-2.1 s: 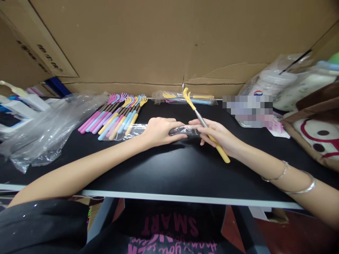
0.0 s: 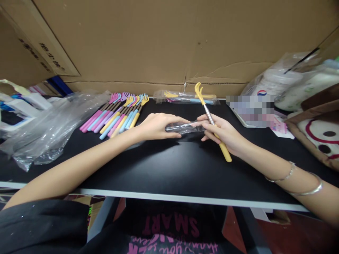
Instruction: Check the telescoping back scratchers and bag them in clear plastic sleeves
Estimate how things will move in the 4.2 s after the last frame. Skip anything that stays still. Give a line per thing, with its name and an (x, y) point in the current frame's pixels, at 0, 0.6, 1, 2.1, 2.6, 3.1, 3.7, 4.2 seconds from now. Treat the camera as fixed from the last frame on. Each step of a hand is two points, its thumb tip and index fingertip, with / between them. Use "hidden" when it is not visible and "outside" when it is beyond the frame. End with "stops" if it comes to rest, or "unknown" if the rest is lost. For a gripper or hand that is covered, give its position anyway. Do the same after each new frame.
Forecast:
yellow telescoping back scratcher: (211, 121) (230, 118) (225, 120) (213, 129) (207, 132) (202, 130) (197, 123) (196, 123)
clear plastic sleeve: (167, 128) (166, 119) (164, 118) (167, 126) (169, 129) (166, 128) (166, 124) (174, 123)
left hand: (180, 135)/(188, 122) (173, 126)/(181, 112) (171, 124)/(179, 111) (174, 132)/(182, 119) (178, 136)/(186, 122) (178, 134)/(186, 123) (174, 131)/(181, 118) (171, 134)/(179, 108)
right hand: (200, 123)/(197, 120) (217, 113)/(216, 115) (220, 121)/(217, 125) (210, 132)/(208, 133) (204, 134)/(203, 136) (203, 137)/(201, 134) (212, 130)/(209, 129) (214, 128)/(213, 129)

